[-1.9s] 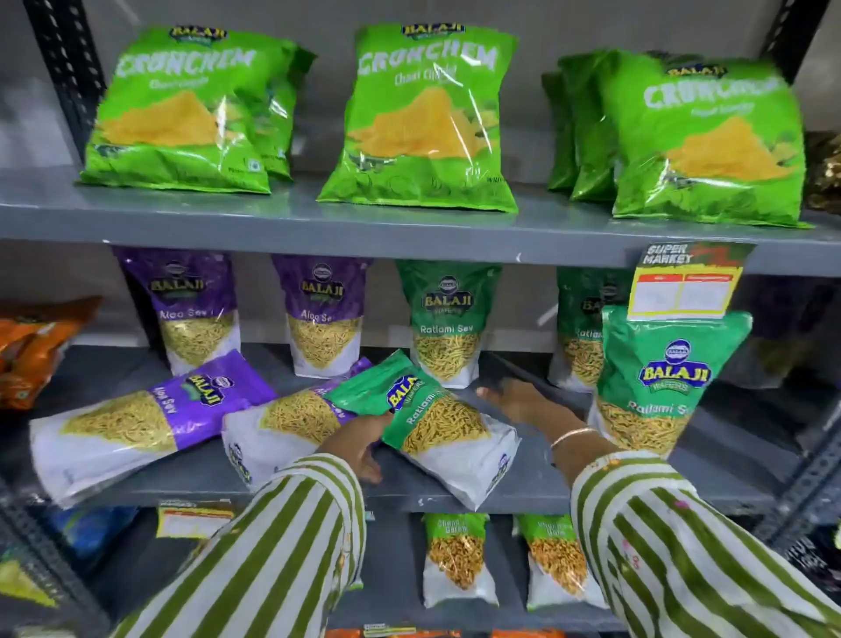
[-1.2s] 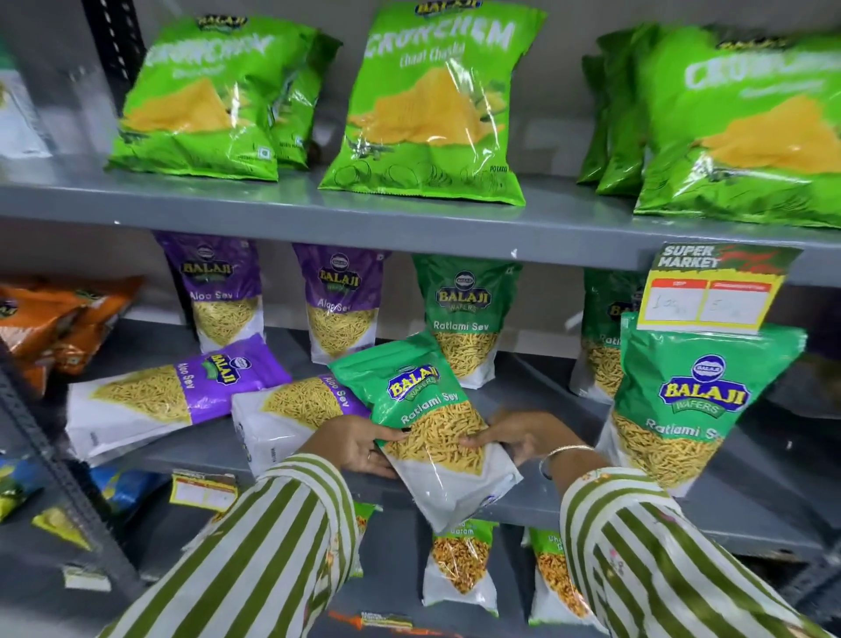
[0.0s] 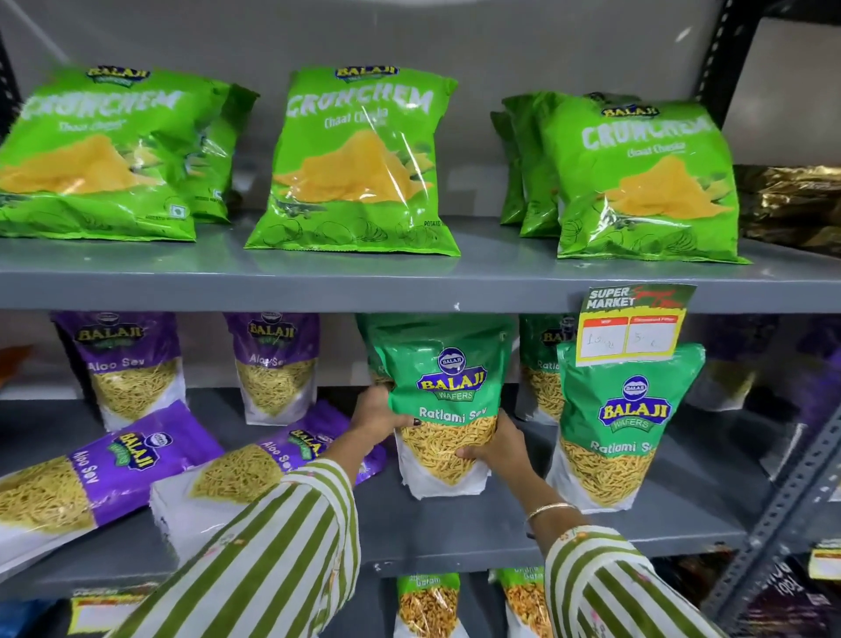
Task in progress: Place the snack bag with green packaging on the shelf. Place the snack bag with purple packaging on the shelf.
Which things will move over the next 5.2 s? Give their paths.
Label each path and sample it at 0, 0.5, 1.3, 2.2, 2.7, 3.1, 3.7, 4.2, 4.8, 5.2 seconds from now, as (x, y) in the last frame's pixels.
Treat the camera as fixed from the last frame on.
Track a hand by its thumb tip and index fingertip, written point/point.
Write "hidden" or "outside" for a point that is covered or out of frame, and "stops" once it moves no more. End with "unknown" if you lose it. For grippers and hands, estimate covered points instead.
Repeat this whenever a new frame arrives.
green Balaji Ratlami Sev bag: (444, 408) (459, 400) (466, 399) stops
purple Balaji Aloo Sev bag: (256, 474) (256, 474) (271, 484) (276, 424) (299, 407) (325, 402) (310, 398) stops
purple Balaji Aloo Sev bag: (81, 489) (81, 489) (81, 489) (81, 489) (81, 489) (81, 489) (99, 484) (85, 497) (98, 459) (113, 427)
left hand: (414, 425)/(401, 404) (427, 426)/(419, 401) (220, 469)/(205, 476) (229, 490)/(242, 441) (274, 467)/(271, 425) (301, 463)/(293, 422) (100, 464)/(98, 451) (3, 491)/(5, 502) (12, 546)/(38, 508) (44, 511)/(36, 482)
right hand: (457, 456)/(482, 418) (469, 453)/(488, 420) (255, 505)/(275, 531) (285, 486)/(297, 441) (318, 459)/(340, 418) (340, 457)/(366, 421) (276, 494)/(282, 492) (6, 530)/(3, 560) (35, 538)/(78, 500) (72, 510)/(118, 455)

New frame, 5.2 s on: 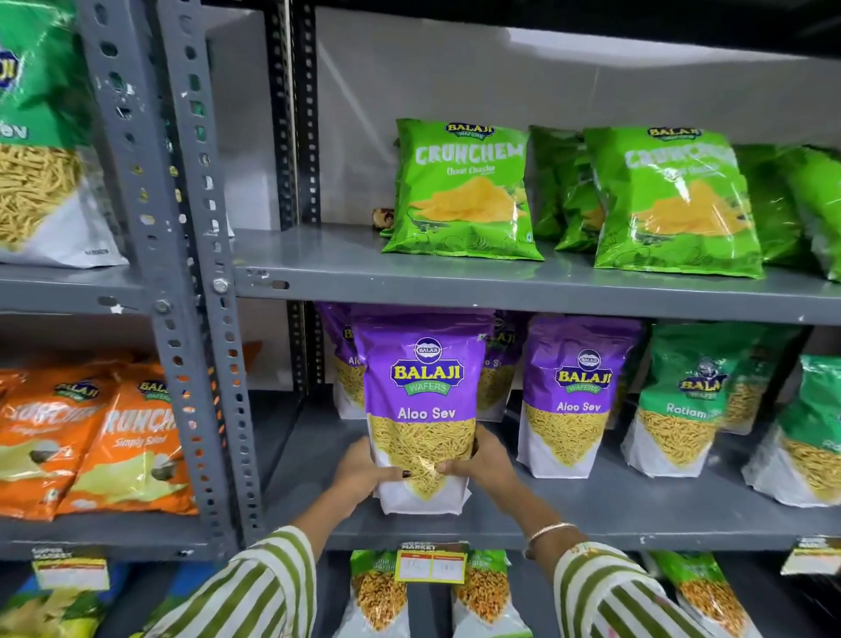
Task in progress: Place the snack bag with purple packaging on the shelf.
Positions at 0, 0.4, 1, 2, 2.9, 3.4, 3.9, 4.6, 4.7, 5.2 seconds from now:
purple Balaji Aloo Sev bag: (574, 396) (574, 396) (574, 396) (574, 396) (574, 396) (567, 398) (537, 407) (507, 419) stops
purple Balaji Aloo Sev bag: (423, 410) (424, 397) (420, 402) (353, 414) (353, 413) (341, 413) stops
left hand: (406, 473)/(394, 450) (416, 446)/(396, 423) (403, 471)/(386, 447) (330, 494)/(314, 461) (345, 480)/(299, 434) (552, 472)/(505, 428) (534, 467)/(504, 442) (511, 481)/(472, 457) (506, 482)/(472, 458) (488, 499)/(463, 467)
right hand: (435, 473)/(447, 432) (434, 449)/(448, 416) (421, 470)/(442, 438) (344, 477)/(387, 447) (400, 335)/(439, 321) (585, 441)/(614, 415) (549, 460)/(558, 440) (502, 336)/(508, 329) (493, 338)/(488, 329) (529, 470)/(541, 433)

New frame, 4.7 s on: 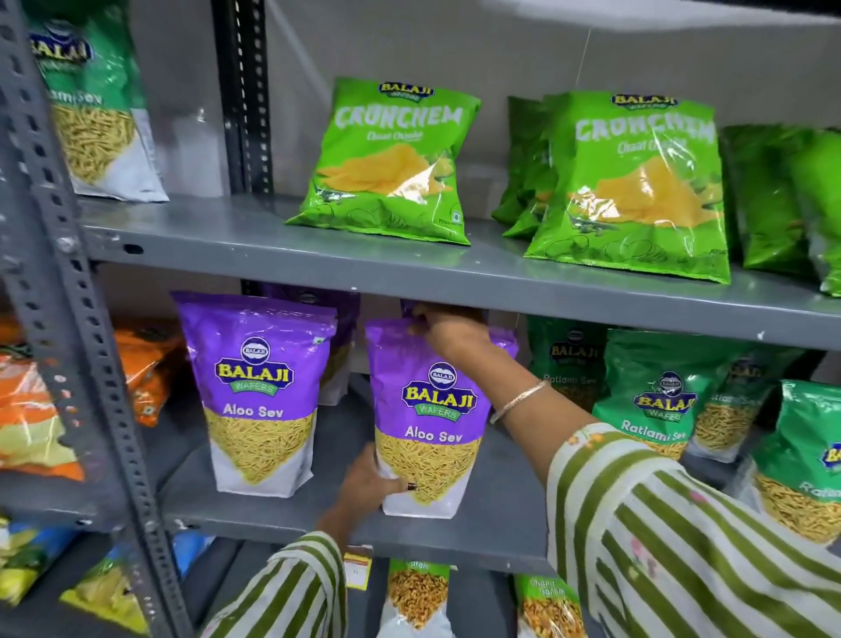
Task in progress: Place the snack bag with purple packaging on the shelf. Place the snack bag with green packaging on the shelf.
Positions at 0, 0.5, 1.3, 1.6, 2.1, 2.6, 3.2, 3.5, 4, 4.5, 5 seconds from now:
green Balaji Ratlami Sev bag: (657, 401) (657, 401) (657, 401) (657, 401) (657, 401) (636, 417) (579, 435) (584, 440) (585, 436) (596, 434) (598, 434)
left hand: (418, 487)/(394, 456) (404, 502)/(388, 465) (404, 504)/(388, 469) (406, 503)/(390, 467) (432, 487)/(393, 421) (610, 493)/(570, 449) (569, 516)/(523, 495) (572, 513)/(547, 497) (576, 516)/(544, 484) (577, 513)/(551, 484) (582, 512)/(552, 482)
right hand: (409, 329)/(412, 318) (440, 478)/(473, 437) (440, 497)/(465, 457) (442, 496)/(464, 458) (499, 502)/(538, 465) (646, 486)/(678, 462) (596, 508)/(610, 471) (605, 360)/(633, 347) (652, 397)/(710, 378) (615, 521)/(621, 487) (616, 517)/(625, 484)

